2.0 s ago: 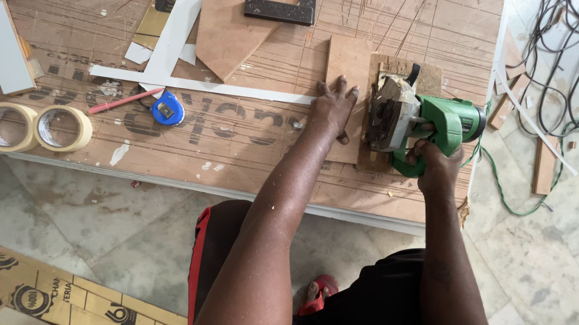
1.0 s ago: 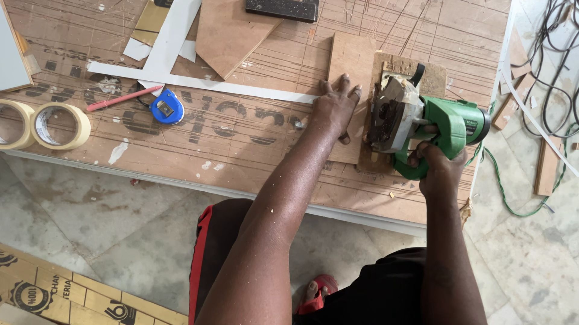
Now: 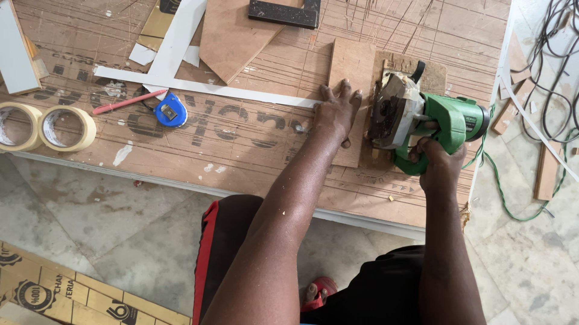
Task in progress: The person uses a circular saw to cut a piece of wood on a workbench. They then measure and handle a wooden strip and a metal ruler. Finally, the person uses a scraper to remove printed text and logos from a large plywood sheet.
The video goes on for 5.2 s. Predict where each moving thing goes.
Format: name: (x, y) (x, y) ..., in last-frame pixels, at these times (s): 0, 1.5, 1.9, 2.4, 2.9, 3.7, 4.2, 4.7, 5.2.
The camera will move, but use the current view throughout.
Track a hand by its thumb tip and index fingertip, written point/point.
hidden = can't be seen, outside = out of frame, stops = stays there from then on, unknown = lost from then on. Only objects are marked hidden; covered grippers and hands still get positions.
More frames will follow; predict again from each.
left hand: (330, 132)/(359, 86) (335, 141)/(358, 87) (337, 145)/(359, 85) (335, 143)/(358, 87) (335, 142)/(359, 85) (341, 149)/(359, 86) stops
right hand: (425, 141)/(430, 125) (422, 149)/(427, 145) (421, 150)/(426, 146) (421, 149)/(428, 145) (422, 146)/(426, 142) (422, 144)/(427, 138) (423, 143)/(428, 137) (424, 140)/(430, 134) (425, 135)/(430, 128)

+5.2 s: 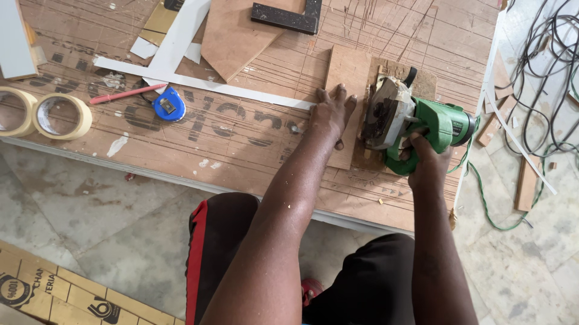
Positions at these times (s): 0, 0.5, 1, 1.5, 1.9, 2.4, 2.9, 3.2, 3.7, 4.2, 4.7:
green circular saw: (414, 120) (488, 121) (471, 153) (476, 139) (465, 161) stops
short rectangular plywood piece: (344, 107) (345, 105) (349, 112) (350, 118) (348, 123) (345, 117) (369, 113) (362, 152) stops
white laminate strip with gold printed back: (206, 86) (206, 86) (206, 86) (206, 86) (206, 86) (225, 98) (203, 52) (297, 72) (365, 86) outside outside
left hand: (333, 150)/(353, 92) (331, 139)/(354, 88) (340, 154)/(359, 91) (341, 143)/(346, 91) (299, 117)/(296, 105) (292, 115)/(293, 98) (264, 70)/(266, 61) (285, 85)/(280, 88) (369, 242)/(376, 258) outside outside
right hand: (414, 137)/(418, 130) (528, 157)/(521, 155) (447, 183)/(444, 177) (455, 177)/(450, 165) (334, 161)/(366, 152) (313, 169)/(346, 145) (340, 163)/(370, 150) (403, 148)/(362, 144) (358, 292)/(340, 247) outside unknown

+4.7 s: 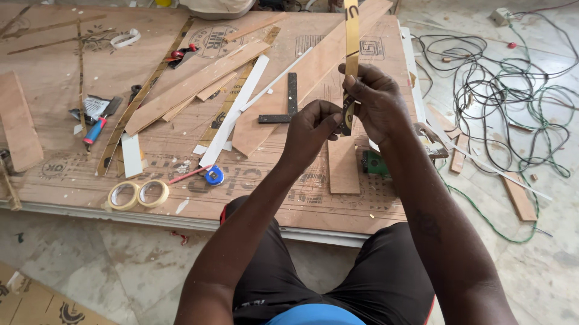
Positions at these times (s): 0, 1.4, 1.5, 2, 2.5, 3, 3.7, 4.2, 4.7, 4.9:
white laminate strip with gold printed back: (352, 45) (352, 64) (351, 67) (339, 70) (336, 69) (335, 72) (340, 63) (361, 57) (380, 70) (379, 69)
left hand: (338, 115)/(340, 117) (337, 126)/(331, 133) (333, 131)/(330, 133) (330, 120)/(329, 122) (330, 122)/(322, 130) (326, 121)/(324, 124) (333, 99)/(331, 106) (337, 95)/(339, 100) (357, 106)/(362, 105) (367, 106)/(370, 100)
right hand: (349, 78)/(344, 69) (342, 93)/(348, 86) (341, 90)/(345, 84) (331, 93)/(334, 85) (330, 93)/(334, 87) (329, 91)/(331, 85) (334, 74)/(337, 66) (356, 68)/(357, 59) (392, 72)/(380, 65) (392, 72)/(374, 65)

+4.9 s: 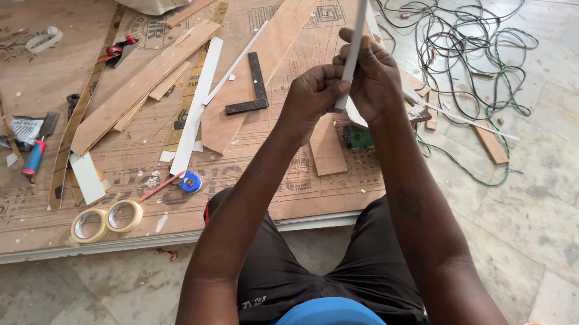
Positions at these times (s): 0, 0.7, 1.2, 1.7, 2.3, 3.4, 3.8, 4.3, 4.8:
white laminate strip with gold printed back: (356, 38) (351, 32) (353, 32) (354, 33) (342, 33) (347, 31) (328, 16) (357, 29) (347, 27)
left hand: (346, 82)/(347, 73) (343, 64)/(341, 57) (347, 64)/(342, 58) (346, 63)/(343, 59) (343, 58)/(338, 56) (344, 57)/(339, 56) (339, 60)/(334, 58) (337, 117)/(333, 120) (337, 31)/(337, 31)
right hand: (368, 39)/(346, 33) (357, 63)/(356, 62) (355, 61)/(354, 62) (357, 60)/(358, 58) (353, 63)/(351, 66) (346, 62)/(350, 61) (355, 50)/(355, 56) (360, 21)/(348, 23) (347, 39)/(347, 39)

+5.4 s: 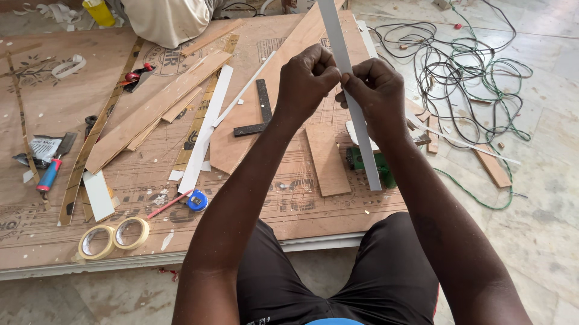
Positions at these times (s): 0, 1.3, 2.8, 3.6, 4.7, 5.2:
white laminate strip with gold printed back: (346, 77) (281, 83) (305, 94) (295, 67) stops
narrow white laminate strip with gold printed back: (244, 88) (244, 88) (244, 88) (244, 88) (244, 88) (243, 46)
left hand: (337, 72)/(331, 72) (256, 66)/(255, 77) (273, 209)/(274, 164) (273, 201)/(274, 159) (270, 123)/(274, 119) (221, 121)/(217, 119)
right hand: (343, 75)/(346, 78) (367, 125)/(371, 123) (316, 136)/(313, 135) (302, 171)/(307, 152) (310, 161)/(312, 146) (309, 163)/(310, 148)

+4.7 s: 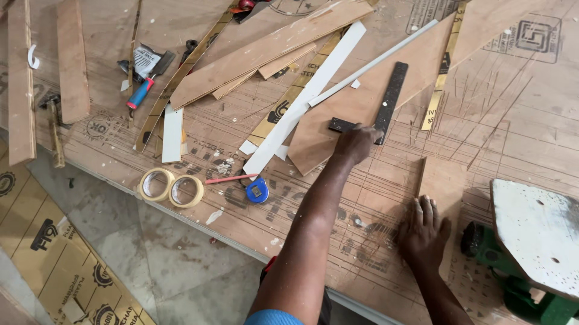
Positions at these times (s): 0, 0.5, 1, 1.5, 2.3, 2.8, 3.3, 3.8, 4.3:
narrow white laminate strip with gold printed back: (373, 62) (369, 61) (377, 57) (372, 156) (438, 239) (442, 251) (493, 220) (478, 218) (477, 231)
left hand: (370, 135)/(378, 130) (309, 105)/(305, 102) (323, 99)/(319, 96) (340, 206)/(340, 184) (204, 266)/(214, 252) (233, 297)/(248, 253) (272, 268)/(273, 232) (296, 300)/(293, 255) (264, 275)/(238, 209)
right hand: (404, 220)/(417, 200) (401, 219)/(412, 199) (407, 221)/(417, 201) (421, 180)/(396, 177) outside/(567, 223) outside outside outside outside

